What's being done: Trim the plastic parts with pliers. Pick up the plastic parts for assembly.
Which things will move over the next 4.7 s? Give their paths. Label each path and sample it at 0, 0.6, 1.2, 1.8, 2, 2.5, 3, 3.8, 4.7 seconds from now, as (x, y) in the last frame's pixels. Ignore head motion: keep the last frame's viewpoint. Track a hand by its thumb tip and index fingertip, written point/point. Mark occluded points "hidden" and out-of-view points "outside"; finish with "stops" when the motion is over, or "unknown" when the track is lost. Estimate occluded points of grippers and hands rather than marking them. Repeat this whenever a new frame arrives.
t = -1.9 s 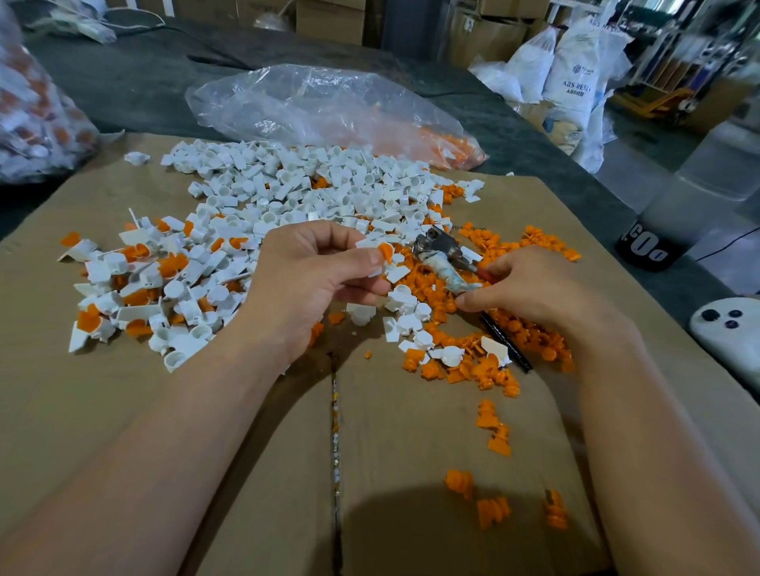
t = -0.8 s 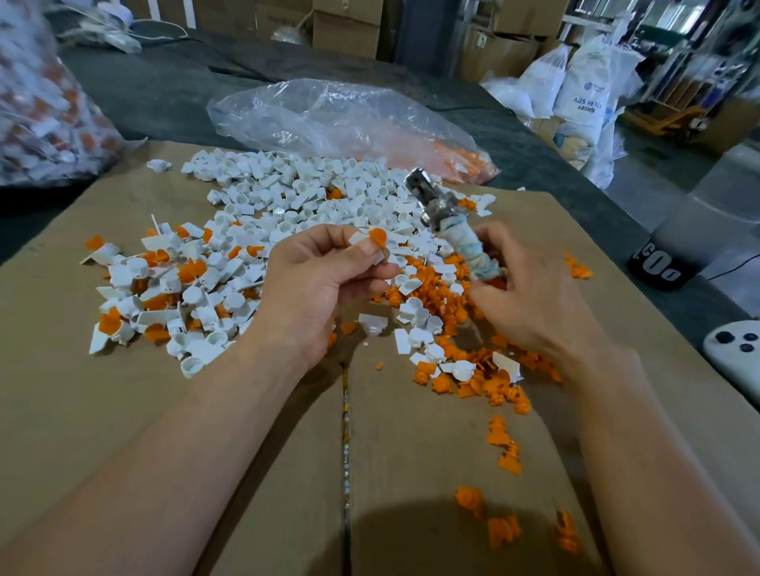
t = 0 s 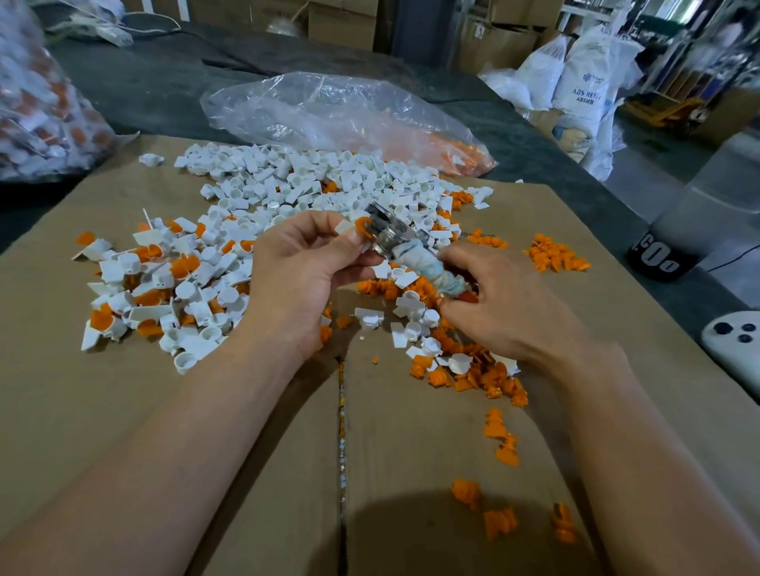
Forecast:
pliers with tape-wrapped handle: (436, 272) (430, 275) (422, 276) (451, 258) (459, 265) (464, 272) (461, 276) (455, 283) (480, 278)
white plastic part with orange cap: (355, 227) (351, 228) (342, 229) (286, 191) (191, 194) hidden hidden hidden hidden
small white plastic part: hidden hidden hidden hidden hidden hidden hidden (344, 263) (362, 275)
left hand: (366, 232)/(359, 231) (361, 234)/(353, 235) (350, 238)/(344, 236) (284, 189)/(320, 214) (195, 197)/(235, 205) (199, 209)/(210, 193) (346, 280)/(346, 257) (340, 254)/(354, 233) (354, 250)/(360, 239)
right hand: (436, 300)/(435, 288) (432, 301)/(433, 300) (427, 297)/(426, 296) (442, 278)/(453, 241) (435, 280)/(467, 244) (444, 286)/(482, 255) (438, 289)/(477, 270) (441, 275)/(468, 245) (368, 302)/(358, 291)

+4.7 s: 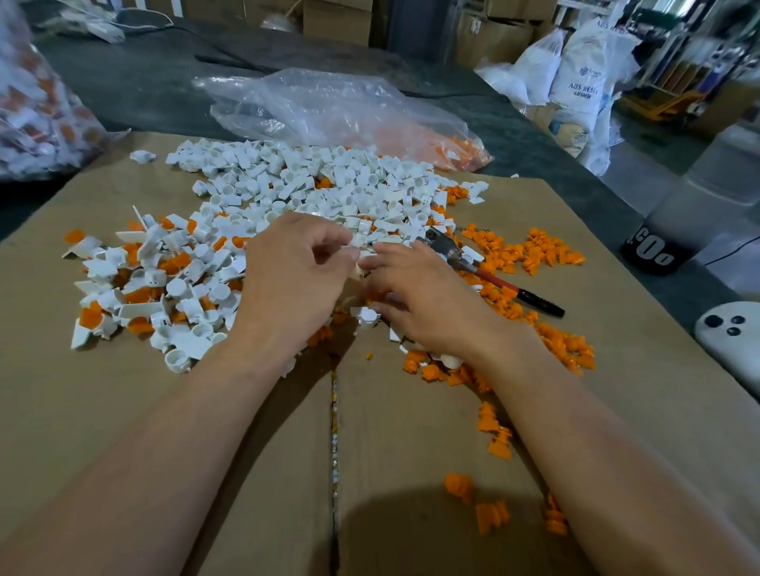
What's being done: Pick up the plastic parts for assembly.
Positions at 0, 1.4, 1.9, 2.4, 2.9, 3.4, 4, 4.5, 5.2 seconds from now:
small white plastic part: (356, 271) (389, 243) (386, 255) (381, 252) (380, 253) (382, 258) (370, 253) stops
left hand: (348, 246)/(354, 235) (383, 252)/(396, 240) (395, 277)/(400, 242) (379, 265)/(395, 244) (379, 261)/(394, 240) (391, 271)/(394, 257) (379, 268)/(376, 260) (380, 275)/(379, 265) (383, 270)/(375, 259)
right hand: (363, 298)/(353, 287) (388, 260)/(392, 251) (389, 263)/(399, 253) (378, 268)/(392, 230) (374, 275)/(377, 239) (375, 280)/(385, 252) (376, 284)/(372, 245) (373, 280)/(372, 233) (385, 282)/(378, 254)

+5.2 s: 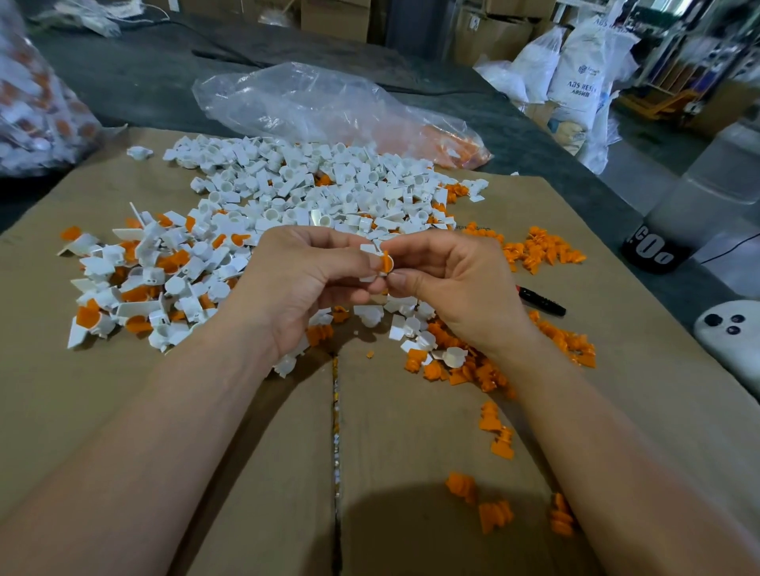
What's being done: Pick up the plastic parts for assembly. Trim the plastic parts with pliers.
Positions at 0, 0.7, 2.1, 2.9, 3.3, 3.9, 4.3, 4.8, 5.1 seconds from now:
pliers with tape-wrapped handle: hidden hidden hidden hidden hidden (454, 281) (458, 269) (453, 237) (427, 254)
small white plastic part: (372, 255) (372, 258) (384, 261) (376, 259) (374, 259) (368, 250) (366, 248) (344, 225) (332, 213)
small orange plastic cap: (386, 262) (388, 263) (397, 274) (393, 267) (391, 265) (384, 254) (381, 250) (360, 226) (350, 211)
left hand: (385, 268)/(377, 257) (383, 271)/(377, 264) (389, 273)/(389, 269) (386, 273)/(383, 270) (386, 272)/(383, 271) (383, 259)/(378, 259) (379, 256)/(374, 256) (359, 229)/(355, 229) (345, 214)/(345, 216)
right hand: (387, 281)/(380, 253) (385, 278)/(379, 252) (395, 271)/(393, 262) (387, 282)/(375, 241) (385, 283)/(377, 235) (444, 312)/(473, 288) (459, 292)/(483, 288) (457, 260)/(454, 237) (429, 277)/(428, 246)

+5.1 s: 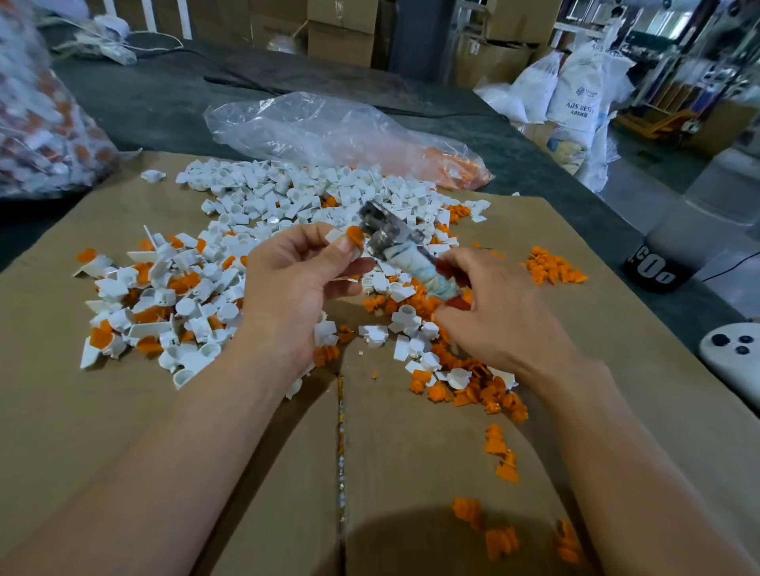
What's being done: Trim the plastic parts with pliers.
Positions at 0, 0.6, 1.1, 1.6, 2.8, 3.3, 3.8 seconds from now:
pliers with tape-wrapped handle: (430, 276) (421, 282) (421, 285) (414, 287) (454, 284) (446, 294) (446, 295)
small white plastic part: (337, 236) (334, 236) (332, 240) (330, 244) (177, 220) hidden hidden
small orange plastic cap: (355, 235) (351, 236) (348, 238) (344, 242) (162, 218) hidden hidden
left hand: (350, 238)/(350, 240) (347, 236)/(346, 237) (346, 241)/(345, 244) (343, 248)/(342, 251) (176, 222)/(203, 226) unknown
right hand: (431, 298)/(431, 267) (423, 311)/(417, 287) (422, 309)/(422, 307) (423, 310)/(423, 310) (435, 305)/(469, 268) (426, 315)/(461, 269) (428, 317)/(461, 272)

